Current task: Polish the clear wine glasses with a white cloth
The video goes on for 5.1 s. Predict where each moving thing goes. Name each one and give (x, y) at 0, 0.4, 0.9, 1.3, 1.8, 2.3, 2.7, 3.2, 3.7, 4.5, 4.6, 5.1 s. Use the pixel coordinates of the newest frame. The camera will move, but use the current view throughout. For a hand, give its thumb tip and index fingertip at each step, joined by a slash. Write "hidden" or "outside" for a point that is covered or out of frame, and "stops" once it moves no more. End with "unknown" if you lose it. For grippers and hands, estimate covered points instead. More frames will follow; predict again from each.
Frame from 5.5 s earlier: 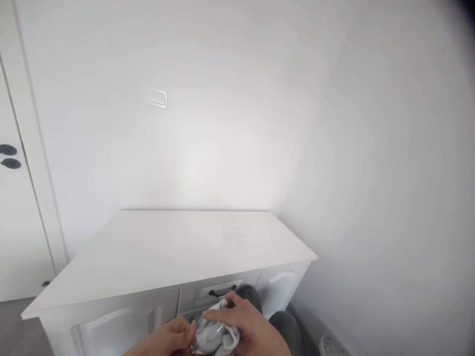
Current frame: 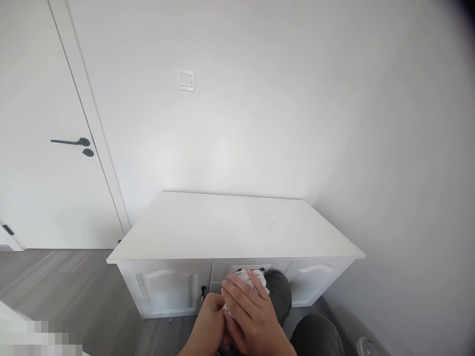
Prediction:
white cloth: (251, 280) (258, 317) (221, 306) (222, 301) (227, 318) (232, 333) (242, 333) (243, 333) (244, 332) (252, 343) (261, 316) (295, 261)
clear wine glass: (239, 295) (252, 312) (209, 302) (207, 292) (218, 287) (223, 287) (226, 217) (236, 208) (239, 205) stops
left hand: (241, 300)/(232, 325) (242, 310)/(224, 341) unknown
right hand: (230, 312)/(213, 293) (256, 278)/(242, 293) (221, 318)/(222, 283) (222, 314)/(223, 283) unknown

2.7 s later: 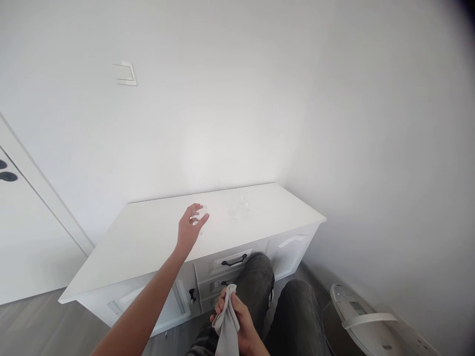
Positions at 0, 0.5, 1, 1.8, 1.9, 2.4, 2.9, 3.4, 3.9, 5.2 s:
white cloth: (227, 324) (228, 324) (228, 322) (237, 330) (243, 302) (271, 241) (271, 233) (262, 233) (226, 235) (223, 243)
clear wine glass: (199, 217) (211, 205) (214, 202) (217, 204) (217, 204) (217, 204) hidden hidden hidden hidden
cluster of clear wine glasses: (240, 209) (240, 209) (240, 209) (240, 209) (240, 209) (240, 209) (238, 205) (227, 206) (185, 215) (160, 223)
left hand: (207, 215)/(200, 207) (219, 204)/(213, 197) (220, 202)/(214, 195) (218, 224)/(219, 223) (221, 225)/(222, 223) (233, 223)/(232, 215) (235, 223)/(235, 218) (224, 225)/(224, 220) (186, 235)/(184, 227) (161, 250)/(161, 257)
right hand: (233, 294)/(224, 297) (235, 296)/(224, 300) (235, 298)/(223, 302) (239, 298)/(236, 300) (250, 270)/(249, 288) (249, 228)/(245, 219) (239, 221)/(242, 213) (229, 224)/(231, 215) (191, 232)/(194, 223) (189, 245)/(184, 234)

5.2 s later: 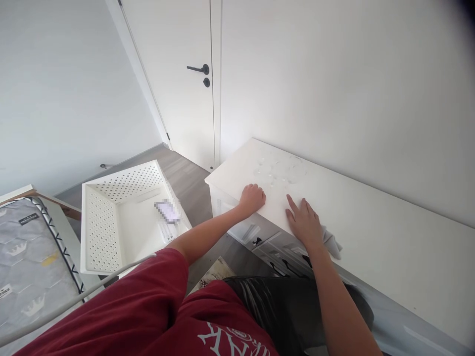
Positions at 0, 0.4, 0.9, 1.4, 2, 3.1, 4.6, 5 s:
white cloth: (331, 243) (332, 245) (315, 225) (282, 256) (282, 259) (281, 259) (283, 260) (309, 266)
clear wine glass: hidden hidden hidden hidden hidden hidden (282, 173) (382, 205)
left hand: (263, 193)/(260, 197) (265, 200)/(259, 199) (265, 199)/(259, 194) (263, 191)/(258, 198) (264, 192)/(257, 196) (265, 191)/(260, 197) (279, 172)/(288, 179) (386, 191)/(389, 198)
right hand: (289, 210)/(289, 196) (290, 210)/(294, 195) (311, 218)/(313, 213) (289, 259)/(287, 261) (286, 258)/(287, 262) (287, 258)/(286, 262) (290, 259)/(286, 265) (311, 274)/(322, 272)

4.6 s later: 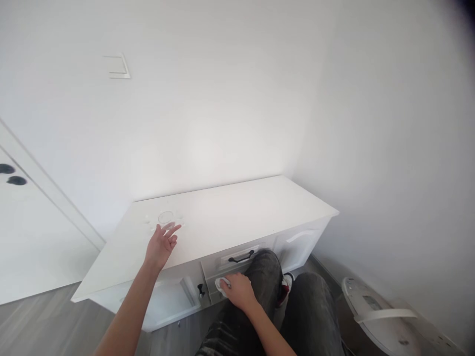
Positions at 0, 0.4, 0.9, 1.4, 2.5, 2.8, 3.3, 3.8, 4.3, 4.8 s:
white cloth: (221, 286) (230, 270) (267, 228) (231, 187) (223, 197) (227, 190) (225, 195) stops
clear wine glass: (166, 222) (223, 200) (231, 197) (216, 194) stops
left hand: (162, 223)/(174, 223) (216, 194)/(224, 194) (230, 193)/(232, 192) (220, 191)/(216, 190) (219, 190)/(219, 190) stops
right hand: (224, 279)/(227, 287) (234, 274)/(239, 264) (267, 223)/(268, 226) (233, 182)/(235, 186) (223, 198)/(224, 192) (228, 189)/(232, 190) (226, 192)/(225, 185) (224, 195)/(222, 185) stops

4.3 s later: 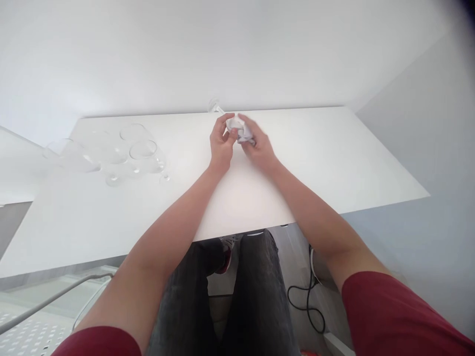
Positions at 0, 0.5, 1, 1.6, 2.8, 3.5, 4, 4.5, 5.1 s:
white cloth: (241, 130) (243, 131) (246, 128) (246, 137) (252, 135) (264, 127) (260, 120) (259, 125) (256, 109)
clear wine glass: (230, 122) (229, 124) (229, 126) (230, 129) (236, 125) (254, 133) (251, 122) (252, 128) (250, 122)
left hand: (237, 126)/(237, 116) (236, 123)/(236, 115) (237, 123)/(237, 117) (238, 123)/(237, 121) (246, 129)/(240, 121) (249, 127)/(258, 141) (251, 128)/(253, 140) (255, 130)/(253, 149) (249, 126)/(249, 143)
right hand: (241, 137)/(239, 115) (238, 137)/(236, 117) (249, 131)/(241, 111) (248, 131)/(238, 118) (259, 118)/(254, 103) (274, 114)/(267, 105) (280, 107)/(262, 109) (267, 112)/(252, 112) (279, 106)/(262, 108)

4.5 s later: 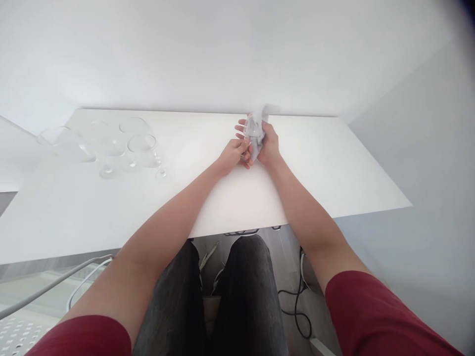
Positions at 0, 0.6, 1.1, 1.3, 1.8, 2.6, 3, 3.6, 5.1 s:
white cloth: (257, 129) (255, 113) (257, 124) (260, 121) (261, 123) (268, 119) (270, 126) (268, 133) (267, 128)
clear wine glass: (250, 131) (249, 125) (251, 134) (251, 132) (254, 131) (253, 131) (258, 137) (259, 140) (261, 137)
left hand: (253, 133)/(250, 151) (247, 129)/(246, 145) (254, 139)/(250, 152) (255, 139)/(247, 154) (253, 136)/(246, 153) (250, 136)/(247, 150) (254, 141)/(249, 154) (256, 147)/(248, 158) (258, 146)/(248, 157)
right hand: (265, 117)/(251, 115) (277, 111)/(261, 113) (265, 123)/(252, 127) (254, 125)/(258, 125) (253, 124)/(257, 119) (266, 116)/(263, 117) (265, 117)/(263, 122) (265, 124)/(260, 125) (265, 125)/(269, 124)

